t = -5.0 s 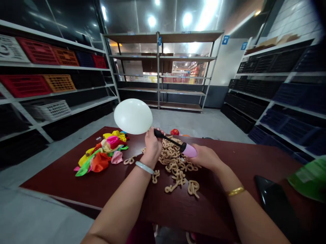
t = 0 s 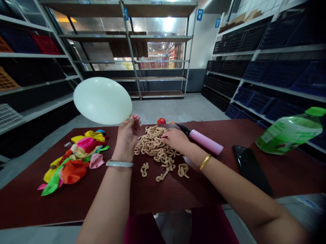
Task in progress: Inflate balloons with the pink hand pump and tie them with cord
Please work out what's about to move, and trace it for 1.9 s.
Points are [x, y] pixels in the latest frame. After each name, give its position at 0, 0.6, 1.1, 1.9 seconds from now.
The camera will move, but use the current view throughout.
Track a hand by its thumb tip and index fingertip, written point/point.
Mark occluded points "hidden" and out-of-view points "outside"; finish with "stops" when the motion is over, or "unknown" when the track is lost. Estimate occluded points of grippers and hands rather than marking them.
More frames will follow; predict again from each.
white inflated balloon: [102, 101] [102, 106] [101, 106] [105, 108]
short beige cord: hidden [160, 119] [163, 132] [153, 118]
right hand: [161, 140]/[162, 140] [162, 111]/[163, 116] [157, 129]/[166, 133] [154, 112]/[155, 116]

